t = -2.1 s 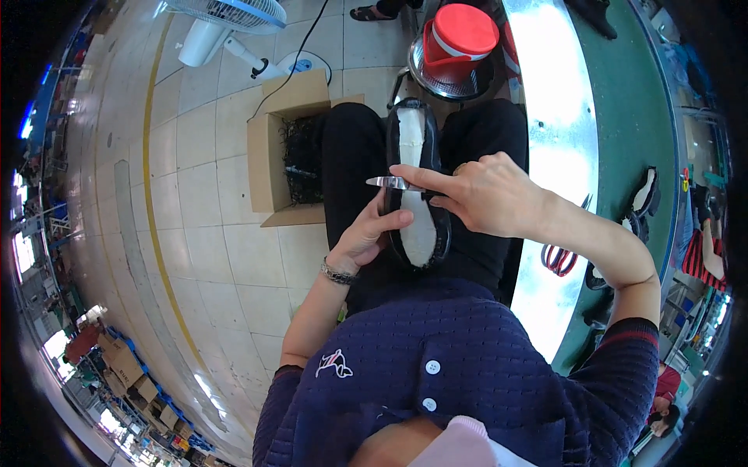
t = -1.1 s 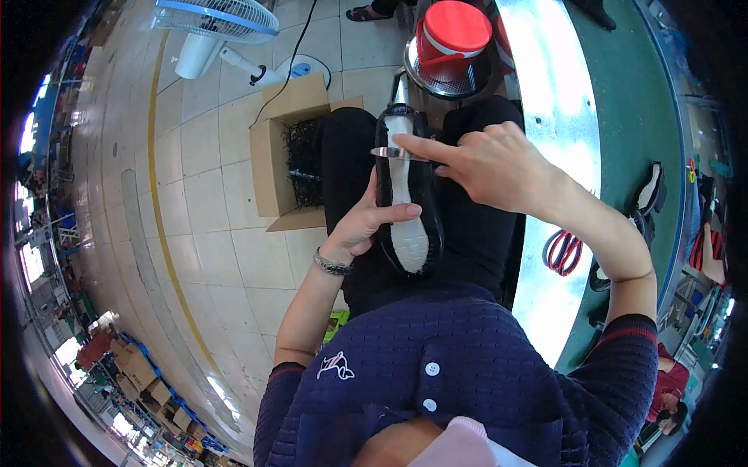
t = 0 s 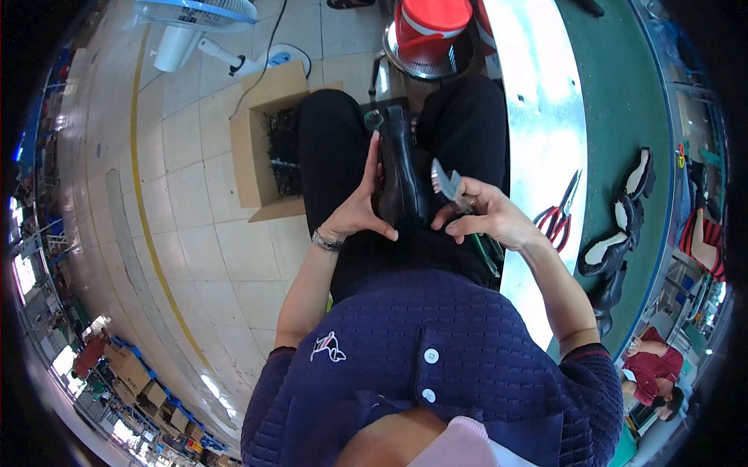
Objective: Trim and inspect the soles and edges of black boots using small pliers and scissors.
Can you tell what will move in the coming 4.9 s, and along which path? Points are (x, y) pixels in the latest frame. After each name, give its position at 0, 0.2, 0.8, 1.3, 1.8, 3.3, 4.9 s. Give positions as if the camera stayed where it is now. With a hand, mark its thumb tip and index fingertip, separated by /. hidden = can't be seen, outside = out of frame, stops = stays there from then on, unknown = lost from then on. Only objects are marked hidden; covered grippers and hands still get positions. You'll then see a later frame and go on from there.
black boot with white sole: (401, 169) (416, 199) (411, 202) (409, 194) (408, 192) (405, 175) (478, 115)
green-handled pliers: (463, 210) (460, 232) (457, 243) (455, 236) (454, 231) (446, 225) (530, 177)
left hand: (402, 239)/(373, 132) (398, 221)/(401, 143) (419, 172)/(413, 170) (414, 160)/(409, 167) (402, 154)/(403, 166) (402, 133)/(407, 148) (392, 87)/(415, 82)
right hand: (450, 228)/(443, 202) (452, 219)/(445, 235) (438, 230)/(461, 266) (426, 230)/(461, 264) (431, 213)/(452, 253) (426, 225)/(462, 252) (488, 184)/(489, 162)

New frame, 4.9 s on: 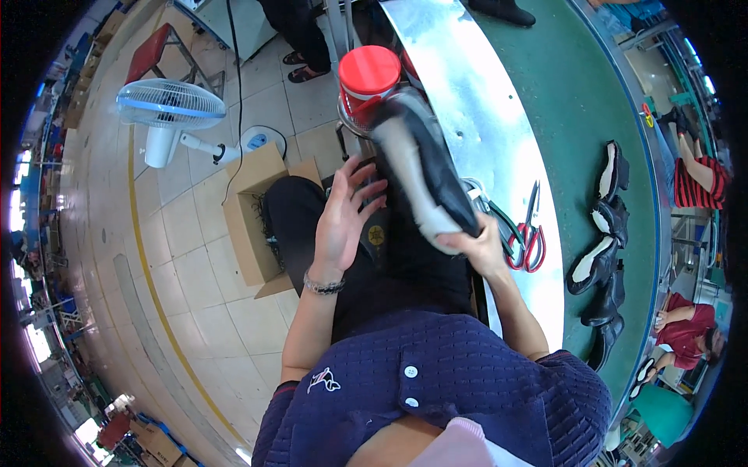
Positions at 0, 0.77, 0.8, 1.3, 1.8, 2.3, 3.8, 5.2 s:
black boot with white sole: (423, 173) (582, 153) stops
black boot with white sole: (504, 11) (504, 11) (504, 11) (505, 10) (519, 27) (411, 197) (338, 230) (330, 234)
green-handled pliers: (491, 214) (491, 214) (491, 214) (491, 214) (491, 214) (491, 214) (381, 209) (297, 172)
left hand: (333, 177)/(356, 162) (297, 227)/(311, 218) (298, 226)/(312, 218) (301, 228)/(313, 219) (341, 237)/(350, 224) (417, 257)/(399, 171) (331, 222)/(322, 205) (313, 208)/(312, 178)
right hand: (442, 238)/(442, 215) (553, 107)/(565, 99) (541, 94)/(550, 84) outside (547, 15)/(542, 16) (436, 124)/(431, 144) (394, 225)/(384, 186) (354, 183)/(310, 144)

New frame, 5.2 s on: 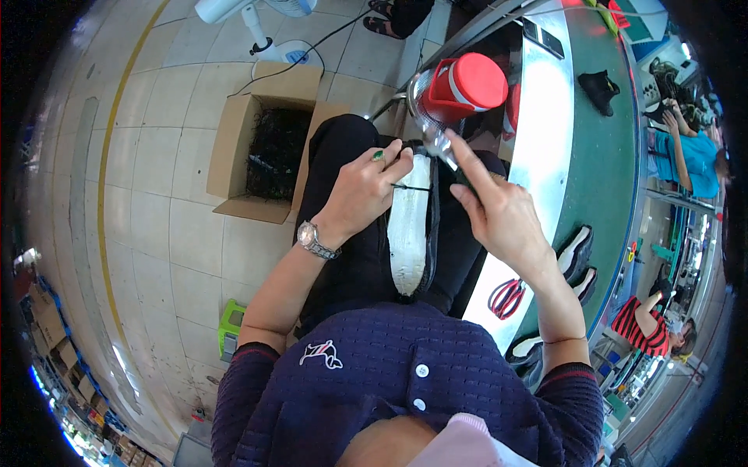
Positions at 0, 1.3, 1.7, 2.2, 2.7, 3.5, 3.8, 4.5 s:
black boot with white sole: (409, 222) (416, 213) (416, 213) (416, 213) (416, 213) (416, 213) (416, 213) (479, 164)
green-handled pliers: (450, 158) (529, 218) (525, 232) (525, 232) (525, 232) (525, 232) (525, 232) (534, 222)
red-handled scissors: (511, 293) (511, 293) (515, 283) (527, 284) (468, 253) (503, 255) (542, 259) (547, 257)
thin black strap: (410, 188) (410, 188) (410, 188) (410, 188) (409, 175) (336, 127) hidden hidden
left hand: (384, 178)/(410, 153) (465, 359)/(501, 343) (512, 406)/(535, 408) (404, 198)/(394, 145) (401, 180)/(400, 169) (283, 137)/(292, 114) (281, 133)/(273, 113) (482, 152)/(481, 133)
right hand: (459, 192)/(459, 134) (510, 229)/(537, 215) (507, 288)/(520, 288) (518, 304)/(501, 277) (470, 261)/(434, 290) (461, 267)/(457, 270) (513, 265)/(523, 266) (515, 223)/(521, 218)

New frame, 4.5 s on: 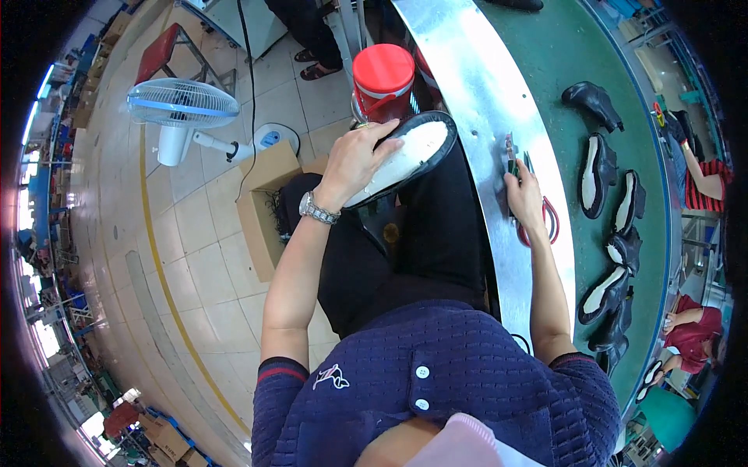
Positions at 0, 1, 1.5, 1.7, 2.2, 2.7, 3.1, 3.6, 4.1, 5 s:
black boot with white sole: (395, 160) (394, 173) (384, 169) (385, 166) (385, 165) (378, 164) (376, 158) (376, 158) (381, 157) (371, 150)
green-handled pliers: (512, 166) (438, 175) (431, 129) (421, 141) (426, 133) (402, 131) (398, 148) (406, 177) (415, 174) (388, 112)
left hand: (400, 144)/(394, 126) (416, 197)/(400, 143) (416, 187)/(403, 147) (417, 184)/(403, 145) (419, 178)/(402, 141) (417, 173)/(402, 146) (413, 167)/(396, 140) (385, 169)/(359, 120) (391, 180)/(379, 135) (389, 166)/(379, 134)
right hand: (508, 175)/(515, 164) (447, 199)/(442, 157) (456, 161)/(439, 116) (448, 161)/(438, 119) (449, 150)/(445, 112) (438, 154)/(424, 112) (436, 161)/(424, 120) (432, 194)/(422, 160) (430, 186)/(424, 157) (424, 142)/(414, 99)

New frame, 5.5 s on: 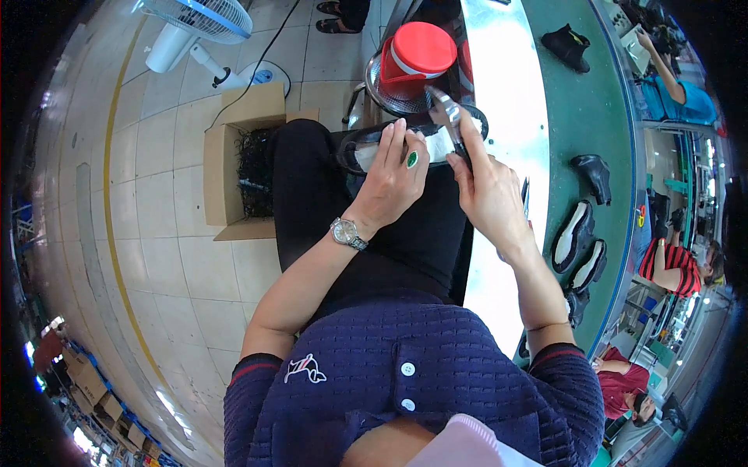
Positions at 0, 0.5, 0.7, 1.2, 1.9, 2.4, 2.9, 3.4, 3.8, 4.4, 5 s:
black boot with white sole: (413, 142) (414, 138) (416, 136) (416, 131) (416, 126) (400, 148) (344, 192) (355, 189) (356, 186) (361, 189) (355, 189)
green-handled pliers: (456, 134) (437, 139) (445, 126) (418, 130) (392, 126) (449, 130) (349, 178) (348, 208) (363, 217) (341, 177) (350, 136)
left hand: (415, 161)/(419, 135) (421, 159)/(420, 132) (390, 157)/(394, 122) (387, 159)/(389, 128) (378, 168)/(352, 101) (376, 185)/(336, 100) (328, 201)/(319, 189) (331, 216)/(325, 210) (323, 221)/(331, 187) (347, 176)/(350, 150) (346, 174)/(347, 146)
right hand: (458, 159)/(463, 108) (446, 160)/(441, 113) (447, 153)/(454, 98) (428, 157)/(431, 103) (406, 159)/(405, 101) (458, 153)/(450, 110) (376, 204)/(354, 154) (394, 219)/(348, 188) (402, 234)/(354, 198) (383, 196)/(330, 160) (383, 160)/(339, 123)

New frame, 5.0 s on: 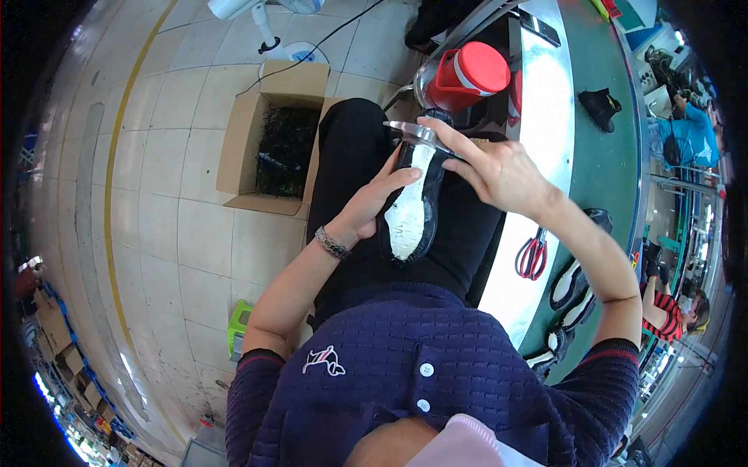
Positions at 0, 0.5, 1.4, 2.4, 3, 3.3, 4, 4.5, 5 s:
green-handled pliers: (432, 139) (429, 161) (435, 220) (422, 188) (413, 238) (395, 228) (408, 221) (435, 139) (432, 128)
left hand: (417, 173)/(410, 146) (420, 193)/(410, 155) (390, 192)/(412, 183) (407, 219)/(404, 178) (381, 204)/(392, 180) (414, 243)/(397, 187) (426, 263)/(392, 186) (393, 194)/(381, 164) (402, 196)/(394, 170)
right hand: (454, 169)/(428, 124) (451, 185)/(430, 141) (471, 219)/(412, 215) (437, 208)/(412, 159) (466, 250)/(406, 225) (432, 240)/(382, 207) (441, 237)/(399, 197) (444, 164)/(431, 111) (446, 150)/(426, 103)

